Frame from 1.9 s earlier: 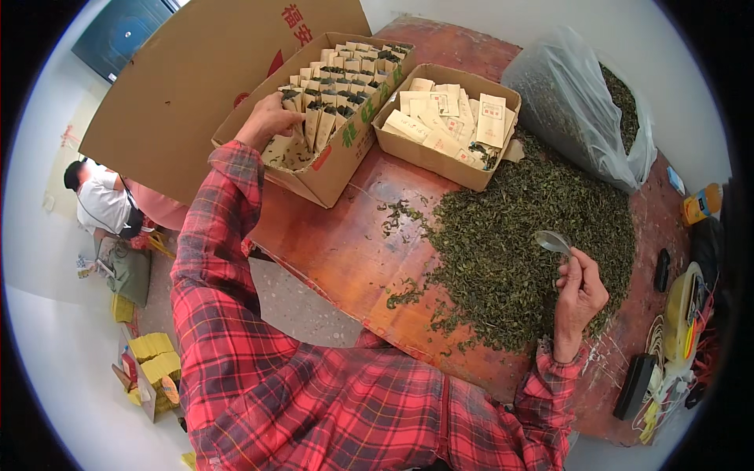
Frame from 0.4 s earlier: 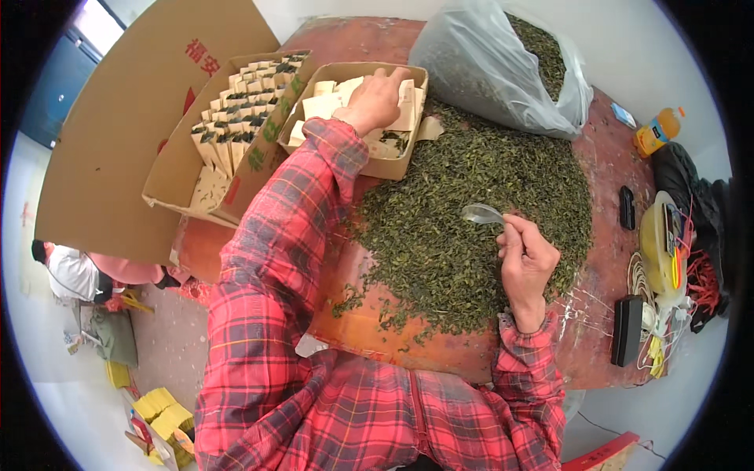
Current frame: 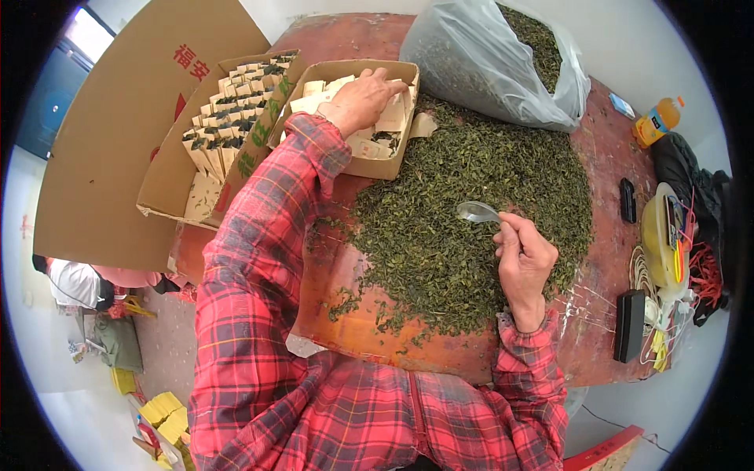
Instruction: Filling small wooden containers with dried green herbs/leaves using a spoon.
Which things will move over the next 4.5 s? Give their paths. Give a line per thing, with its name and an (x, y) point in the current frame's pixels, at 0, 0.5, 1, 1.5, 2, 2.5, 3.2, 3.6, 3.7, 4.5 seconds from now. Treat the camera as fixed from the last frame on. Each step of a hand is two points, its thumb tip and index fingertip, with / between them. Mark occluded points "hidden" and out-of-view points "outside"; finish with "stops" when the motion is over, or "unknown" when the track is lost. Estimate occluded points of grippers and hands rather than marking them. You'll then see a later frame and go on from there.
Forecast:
clear plastic spoon: (485, 213) (483, 215) (487, 213) (491, 211) (508, 215) (483, 218) (469, 221) (458, 225) (458, 225) (488, 217)
small kraft paper pouch: (395, 111) (393, 110) (381, 94) (388, 112) (425, 201) (432, 215) (440, 219) stops
left hand: (376, 103)/(405, 89) (378, 105)/(405, 96) (365, 100)/(370, 77) (389, 139)/(374, 95) (428, 218)/(420, 178) (436, 228)/(429, 191) (438, 231)/(434, 196) (442, 231)/(442, 205) (443, 230)/(443, 206) (440, 231)/(437, 211)

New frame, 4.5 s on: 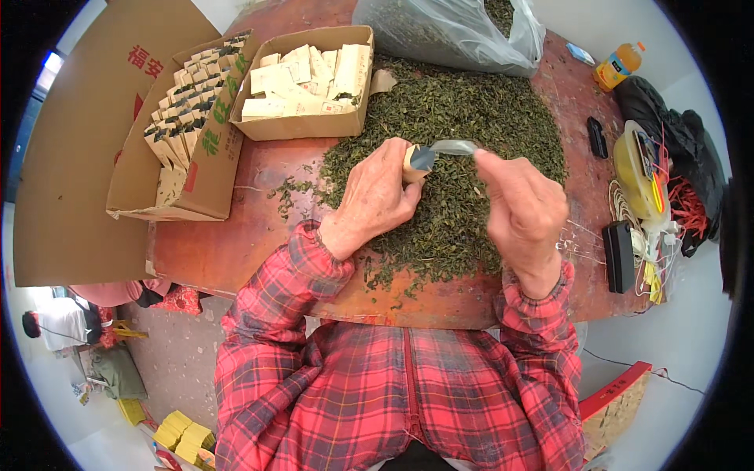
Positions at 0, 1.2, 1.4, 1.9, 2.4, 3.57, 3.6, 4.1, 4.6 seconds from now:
clear plastic spoon: (461, 148) (469, 150) (473, 150) (488, 143) (484, 135) (464, 134) (470, 134) (483, 165) (472, 164)
small kraft paper pouch: (413, 165) (418, 157) (419, 158) stops
left hand: (413, 179)/(407, 158) (418, 174)/(414, 144) (417, 173)/(415, 144) (421, 174)/(416, 146) (426, 174)/(420, 143) (426, 174)/(415, 149) (426, 174)/(415, 149) (423, 177)/(414, 152) (426, 179)/(419, 153)
right hand: (493, 170)/(481, 151) (484, 146)/(474, 148) (488, 146)/(477, 146) (502, 137)/(493, 138) (500, 125)/(492, 132) (483, 144)/(481, 140) (488, 144)/(487, 140) (500, 156)/(495, 158) (486, 158)/(476, 159)

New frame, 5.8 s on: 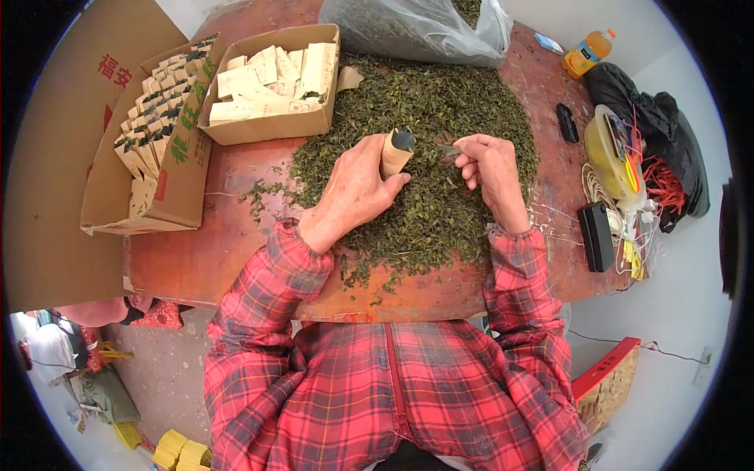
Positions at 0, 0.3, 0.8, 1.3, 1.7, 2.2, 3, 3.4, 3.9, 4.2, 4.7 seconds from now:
clear plastic spoon: (449, 151) (456, 144) (462, 130) (449, 126) (441, 126) (427, 128) (426, 127) (410, 142) (403, 146) stops
right hand: (463, 142)/(454, 145) (468, 135)/(460, 138) (476, 118)/(468, 124) (462, 115)/(455, 122) (454, 116)/(450, 123) (442, 132)/(439, 129) (454, 141)/(441, 124) (448, 154)/(423, 139) (434, 155)/(413, 144) (428, 158)/(410, 147) (433, 153)/(417, 142)

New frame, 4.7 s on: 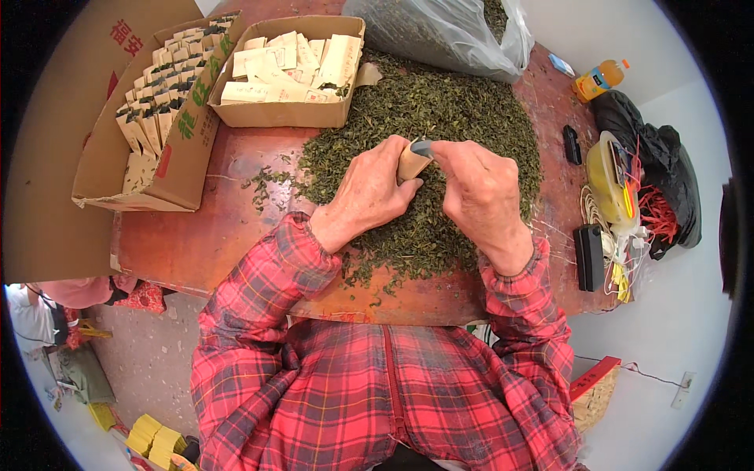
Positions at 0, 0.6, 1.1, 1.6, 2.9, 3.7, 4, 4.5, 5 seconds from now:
clear plastic spoon: (423, 150) (481, 138) (451, 146) (455, 146) (451, 137) (445, 132) (447, 131) (424, 145) (423, 147)
right hand: (450, 160)/(437, 147) (496, 133)/(494, 133) (469, 140)/(463, 137) (474, 141)/(466, 144) (476, 137)/(469, 133) (467, 153)/(465, 136) (477, 145)/(467, 129) (456, 159)/(440, 144) (449, 157)/(436, 146)

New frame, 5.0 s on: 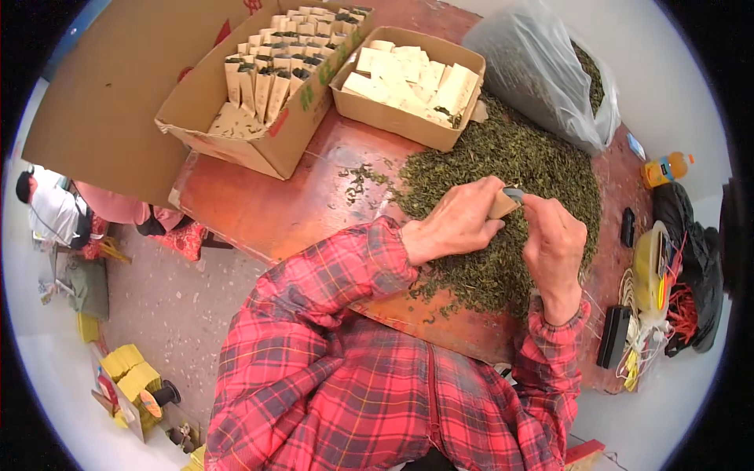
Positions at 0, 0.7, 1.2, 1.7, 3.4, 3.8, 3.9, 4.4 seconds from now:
clear plastic spoon: (515, 194) (562, 193) (546, 200) (539, 202) (529, 205) (531, 205) (525, 201) hidden
small kraft paper pouch: (502, 205) (478, 172) (248, 47) (274, 90) (288, 92) stops
left hand: (498, 221)/(500, 192) (483, 198)/(475, 152) (283, 65)/(269, 50) (282, 109)/(269, 82) unknown
right hand: (533, 210)/(527, 198) (584, 220)/(582, 201) (566, 215)/(562, 204) (560, 213)/(554, 204) (548, 215)/(544, 206) stops

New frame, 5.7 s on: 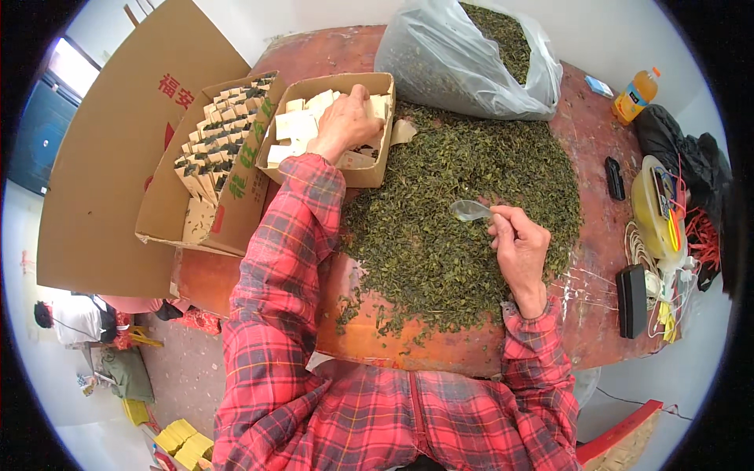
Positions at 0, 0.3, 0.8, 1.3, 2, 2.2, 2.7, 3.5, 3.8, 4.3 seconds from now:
clear plastic spoon: hidden hidden (475, 209) (475, 209) (486, 206) (488, 201) (483, 190) (482, 193) (482, 196) (474, 197)
small kraft paper pouch: (365, 112) (361, 112) (360, 114) (352, 116) (410, 161) (429, 199) (428, 188) (438, 209) stops
left hand: (375, 123)/(362, 98) (381, 116)/(352, 100) (373, 122)/(344, 97) (367, 123)/(336, 83) (422, 170)/(416, 105) (438, 218)/(440, 156) (419, 218)/(433, 177) (422, 217)/(424, 206) (423, 212)/(421, 205) (427, 218)/(431, 202)

